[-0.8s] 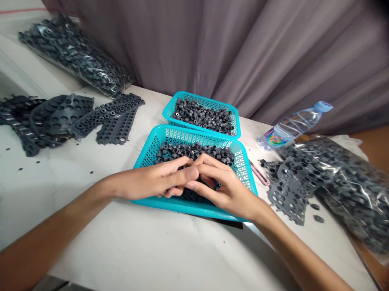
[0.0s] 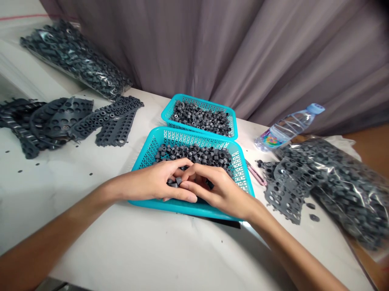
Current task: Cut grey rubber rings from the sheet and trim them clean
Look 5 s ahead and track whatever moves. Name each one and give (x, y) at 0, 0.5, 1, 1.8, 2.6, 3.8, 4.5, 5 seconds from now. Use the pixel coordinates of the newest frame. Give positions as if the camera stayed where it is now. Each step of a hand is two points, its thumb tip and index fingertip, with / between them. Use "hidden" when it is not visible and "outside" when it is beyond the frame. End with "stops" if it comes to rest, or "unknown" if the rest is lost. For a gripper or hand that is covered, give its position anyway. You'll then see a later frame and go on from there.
handful of grey rubber rings: (174, 182) (170, 170) (171, 168) hidden (170, 165) (168, 163) stops
left hand: (199, 200)/(194, 183) (195, 174)/(189, 180) (197, 175)/(187, 175) (187, 169)/(189, 164) (191, 165)/(189, 165) (192, 166)/(187, 168) (191, 163)/(192, 167) (192, 161)/(192, 164)
right hand: (183, 186)/(184, 189) (196, 167)/(197, 169) (194, 169)/(196, 172) (194, 167)/(197, 172) (192, 170)/(192, 160) (195, 167)/(190, 161) (196, 164)/(189, 161) (195, 164)/(195, 173)

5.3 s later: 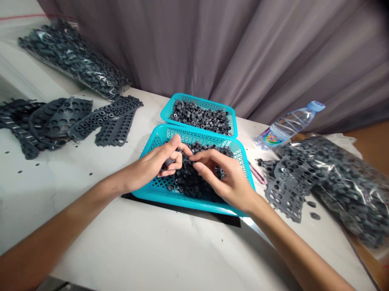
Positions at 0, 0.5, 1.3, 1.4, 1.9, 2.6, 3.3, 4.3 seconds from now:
handful of grey rubber rings: (167, 163) (177, 183) hidden hidden hidden hidden hidden (172, 166)
left hand: (183, 138)/(191, 158) (192, 157)/(202, 171) (192, 157)/(189, 168) (193, 159)/(191, 169) (196, 162)/(189, 173) (191, 156)/(187, 171) (192, 154)/(190, 168) (198, 170)/(189, 169)
right hand: (195, 167)/(190, 162) (185, 188)/(182, 179) (196, 159)/(195, 162) (197, 159)/(196, 162) (196, 164)/(192, 157) (195, 164)/(187, 162) (196, 162)/(186, 165) (194, 164)/(186, 171)

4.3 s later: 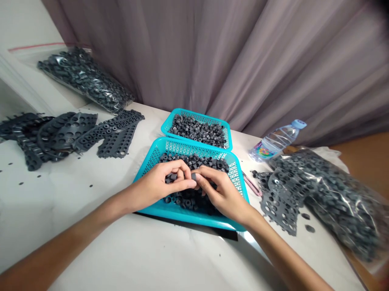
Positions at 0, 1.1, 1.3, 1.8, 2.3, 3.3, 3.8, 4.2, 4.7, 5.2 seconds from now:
handful of grey rubber rings: (171, 178) (167, 174) (168, 175) (167, 174) (167, 171) (166, 171) (166, 171) (167, 171) (166, 170) hidden
left hand: (195, 182)/(188, 182) (193, 177)/(188, 183) (192, 177)/(188, 183) (193, 176)/(187, 181) (192, 172)/(189, 179) (192, 173)/(187, 174) (191, 173)/(187, 175) (192, 175)/(187, 177) (192, 172)/(187, 175) (192, 174)/(188, 179)
right hand: (192, 177)/(185, 183) (195, 175)/(190, 184) (195, 173)/(191, 184) (193, 176)/(188, 185) (194, 175)/(195, 172) (204, 163)/(196, 164) (196, 174)/(194, 172) (208, 167)/(211, 179) (203, 222)/(216, 222) (193, 181)/(189, 172)

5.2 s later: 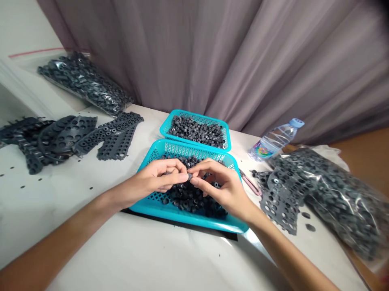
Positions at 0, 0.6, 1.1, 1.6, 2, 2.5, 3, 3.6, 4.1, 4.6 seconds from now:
left hand: (190, 175)/(187, 180) (189, 174)/(185, 182) (188, 172)/(185, 182) (189, 173)/(186, 184) (192, 176)/(188, 182) (193, 180)/(187, 182) (193, 184)/(183, 186) stops
right hand: (191, 181)/(187, 173) (194, 179)/(189, 171) stops

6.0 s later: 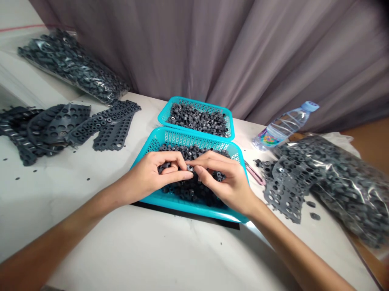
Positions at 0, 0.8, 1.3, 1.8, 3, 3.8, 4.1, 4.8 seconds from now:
handful of grey rubber rings: (164, 167) (162, 164) (162, 162) (165, 169) (167, 168) (170, 175) (171, 177) hidden
left hand: (190, 172)/(180, 177) (189, 168)/(179, 172) (191, 166)/(179, 170) (194, 177)/(185, 181) (194, 167)/(189, 182) (188, 158)/(185, 175) (186, 163)/(185, 176) (188, 171)/(192, 173)
right hand: (195, 169)/(183, 168) (244, 244)/(247, 250) unknown

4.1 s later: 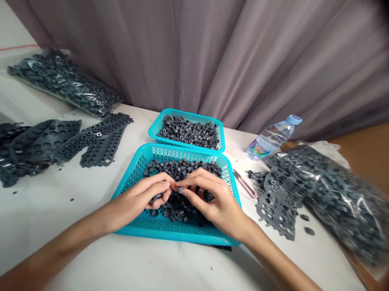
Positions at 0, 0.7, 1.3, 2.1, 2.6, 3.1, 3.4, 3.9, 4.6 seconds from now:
handful of grey rubber rings: (156, 198) hidden hidden hidden hidden hidden hidden (164, 194) hidden
small grey rubber ring: (179, 190) hidden hidden (177, 189) (219, 167) hidden hidden hidden hidden
left hand: (172, 181)/(172, 195) (174, 191)/(179, 191) (176, 194)/(186, 195) (176, 189)/(166, 202) (172, 179)/(177, 188) (166, 171)/(172, 175) (172, 174)/(176, 182) (173, 178)/(175, 193) (174, 179)/(170, 200)
right hand: (184, 190)/(173, 186) (179, 198)/(166, 184) (180, 199)/(173, 202) (183, 196)/(175, 186) (224, 168)/(221, 170) unknown

